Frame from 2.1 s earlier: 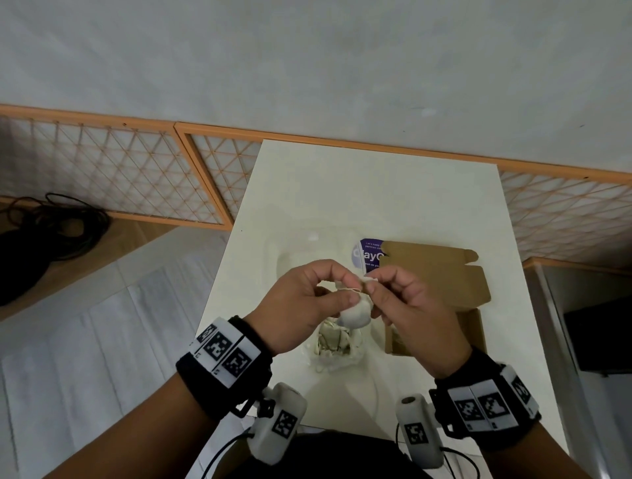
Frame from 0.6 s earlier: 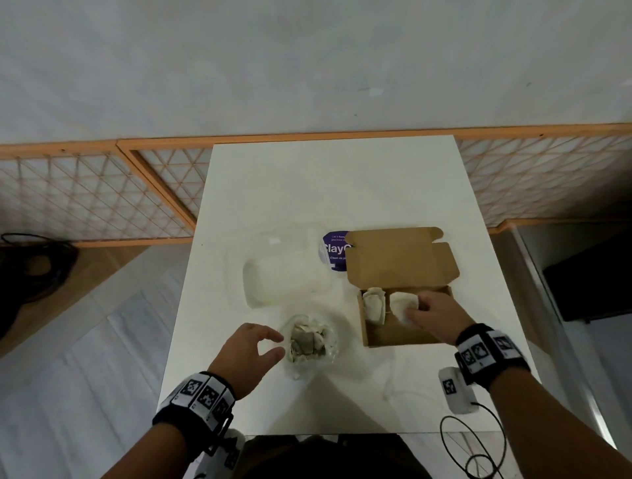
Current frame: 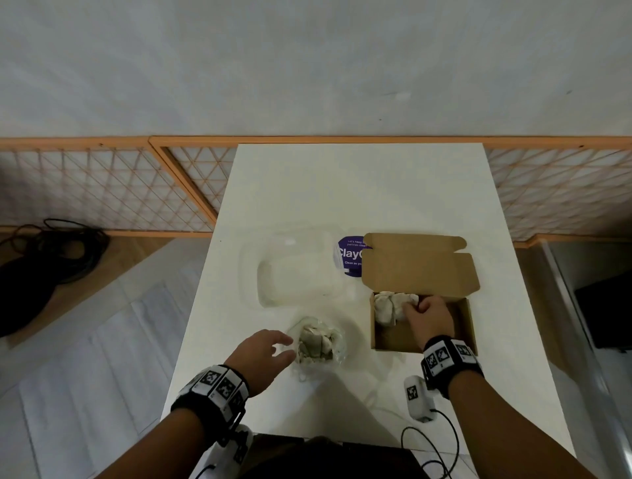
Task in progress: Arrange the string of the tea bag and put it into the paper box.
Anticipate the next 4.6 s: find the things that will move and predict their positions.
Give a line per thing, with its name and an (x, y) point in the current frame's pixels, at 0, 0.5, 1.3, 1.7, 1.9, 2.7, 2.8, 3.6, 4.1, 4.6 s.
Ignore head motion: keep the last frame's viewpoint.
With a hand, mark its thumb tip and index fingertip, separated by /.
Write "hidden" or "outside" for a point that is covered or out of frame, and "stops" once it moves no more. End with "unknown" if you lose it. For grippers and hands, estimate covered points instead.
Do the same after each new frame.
white tea bag: hidden hidden (301, 333) (302, 301) (291, 294) (236, 310) (237, 312) (284, 324) (293, 318) (280, 302)
left hand: (294, 349)/(293, 338) (295, 347)/(291, 333) (295, 349)/(288, 328) (280, 299)/(293, 300) (300, 286)/(304, 297) (249, 302)/(251, 308) (250, 302)/(250, 309) (291, 323)/(291, 324) (301, 304)/(300, 297) (271, 294)/(275, 294)
right hand: (405, 306)/(418, 310) (328, 325)/(327, 328) (314, 333)/(305, 317) (322, 310)/(322, 264) (318, 307)/(321, 259) (307, 324)/(314, 319) (310, 320)/(315, 320) (328, 294)/(317, 293) (329, 297)/(324, 284) (333, 292)/(330, 295)

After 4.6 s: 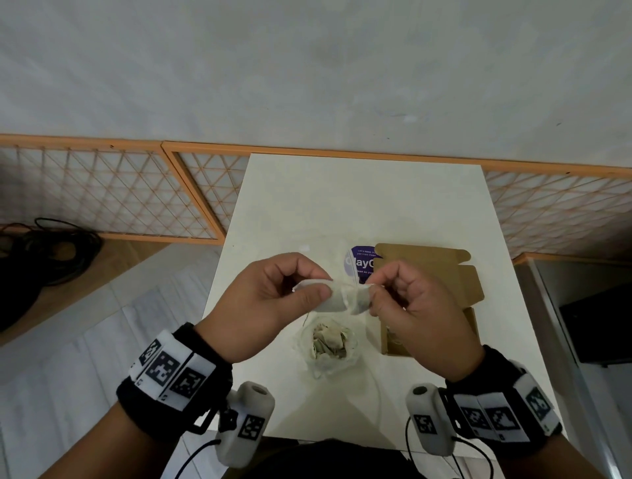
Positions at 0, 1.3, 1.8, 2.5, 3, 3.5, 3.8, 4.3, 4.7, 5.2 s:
white tea bag: (336, 296) (345, 282) (445, 306) (398, 323) (396, 325) (393, 333) stops
white tea bag: hidden hidden hidden hidden hidden (337, 339) (339, 326) (329, 319) (322, 314) (295, 314)
left hand: (323, 290)/(324, 290) (344, 284)/(345, 266) (329, 346)/(331, 342) (333, 350)/(337, 347) (337, 358)/(331, 336) (341, 335)/(337, 352) (328, 328)/(334, 347) (313, 320)/(332, 328) (322, 310)/(322, 316) (293, 313)/(297, 301)
right hand: (371, 292)/(371, 294) (351, 298)/(347, 285) (447, 315)/(443, 309) (398, 322)/(400, 325) (395, 331)/(397, 326) (363, 346)/(360, 322) (344, 330)/(338, 318) (347, 306)/(340, 307) (349, 301)/(344, 291) (348, 330)/(351, 330)

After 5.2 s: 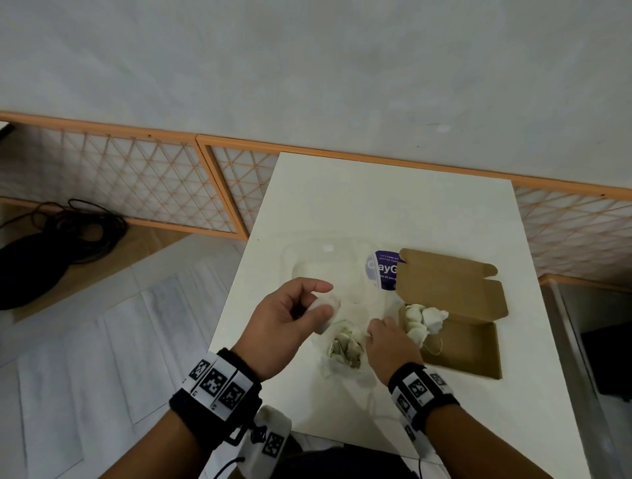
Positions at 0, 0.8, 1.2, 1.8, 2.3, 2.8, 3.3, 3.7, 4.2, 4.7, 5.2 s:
white tea bag: (325, 308) (344, 297) (353, 286) (372, 257) (377, 257) (379, 258) (396, 283) (428, 294) (447, 298) (443, 289) (431, 276)
left hand: (324, 308)/(328, 295) (346, 290)/(347, 293) (357, 278)/(360, 282) (370, 247)/(360, 255) (383, 245)/(374, 225) (381, 245)/(375, 254) (349, 300)/(348, 306) (378, 343)/(379, 332) (355, 342)/(354, 339) (370, 317)/(363, 323) (385, 267)/(387, 257)
right hand: (368, 331)/(371, 333) (397, 289)/(395, 295) (406, 281)/(405, 288) (397, 260)/(394, 267) (399, 254)/(396, 260) (384, 267)/(385, 263) (403, 290)/(398, 288) (434, 301)/(430, 305) (458, 304)/(449, 306) (451, 297)/(441, 293) (440, 281)/(451, 261)

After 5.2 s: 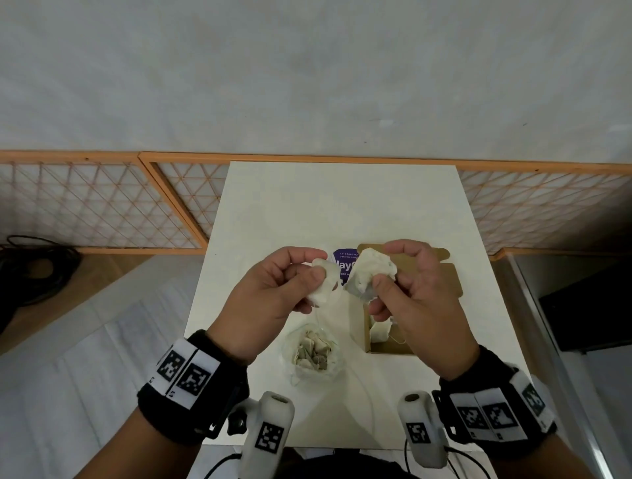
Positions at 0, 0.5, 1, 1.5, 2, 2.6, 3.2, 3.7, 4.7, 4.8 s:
white tea bag: (369, 273) (348, 255) (324, 299) (320, 317) (317, 343) (384, 283) (383, 338) (382, 335) stops
left hand: (321, 271)/(324, 260) (339, 288)/(336, 246) (342, 301)/(339, 243) (328, 304)/(338, 234) (316, 261)/(331, 238) (307, 335)/(315, 326) (270, 406)/(274, 398) (286, 373)/(287, 372) (306, 335)/(310, 338) (303, 335)/(307, 334)
right hand: (378, 277)/(385, 255) (359, 249)/(367, 237) (347, 290)/(336, 285) (330, 308)/(334, 299) (328, 322)/(329, 314) (382, 282)/(388, 270) (379, 336)/(384, 336) (381, 328)/(389, 319) (353, 362)/(353, 357) (343, 350)/(344, 339)

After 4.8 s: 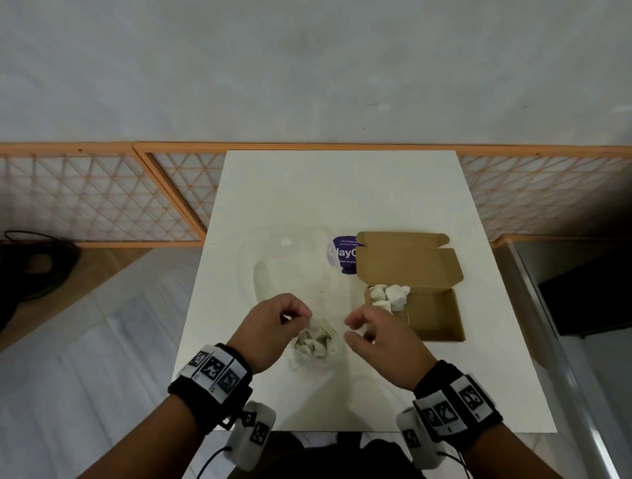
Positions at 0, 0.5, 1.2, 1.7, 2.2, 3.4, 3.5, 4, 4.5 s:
white tea bag: hidden (312, 302) (302, 258) (306, 258) (307, 267) (331, 277) (337, 284) (330, 277) (347, 245)
left hand: (303, 320)/(308, 319) (295, 289)/(309, 284) (278, 244)/(287, 260) (279, 245)/(293, 255) (307, 276)/(312, 245) (329, 259)/(337, 270) (338, 268)/(340, 281) (322, 256)/(336, 274) (313, 254)/(319, 245)
right hand: (344, 334)/(345, 323) (316, 304)/(314, 315) (330, 297)/(325, 300) (320, 269)/(316, 274) (310, 277)/(331, 291) (353, 210)/(339, 198) (369, 197)/(354, 184) (367, 227)/(362, 229) (370, 234)/(366, 239)

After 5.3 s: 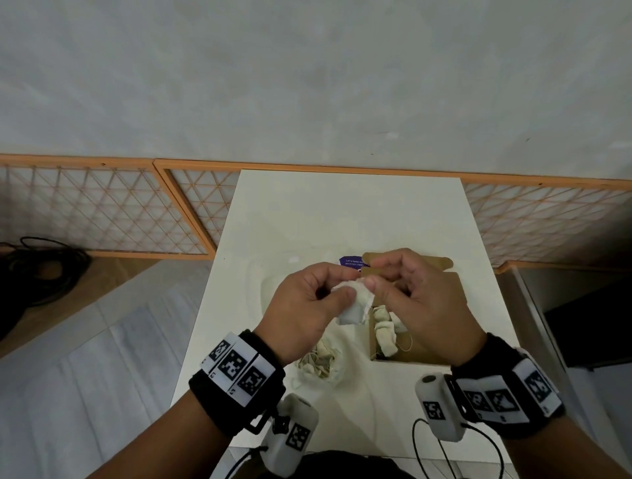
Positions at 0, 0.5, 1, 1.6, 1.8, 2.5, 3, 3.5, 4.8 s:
white tea bag: (354, 301) (377, 310) (412, 325) (403, 325) (405, 323) (405, 323) (405, 323) (405, 323) hidden
white tea bag: hidden hidden hidden hidden hidden (338, 351) (327, 334) (332, 327) (338, 307)
left hand: (348, 290)/(356, 279) (355, 300)/(357, 289) (309, 337)/(311, 334) (319, 362)/(319, 362) (330, 350)/(329, 352) (345, 351)/(334, 353) (323, 334)/(318, 330) (319, 326)/(321, 324) (343, 306)/(340, 280)
right hand: (370, 282)/(370, 268) (384, 314)/(385, 322) (416, 326)/(419, 330) (408, 330)/(415, 327) (417, 335)/(422, 332) (366, 375)/(367, 362) (341, 329)/(340, 331) (343, 325)/(345, 326) (352, 297)/(355, 286)

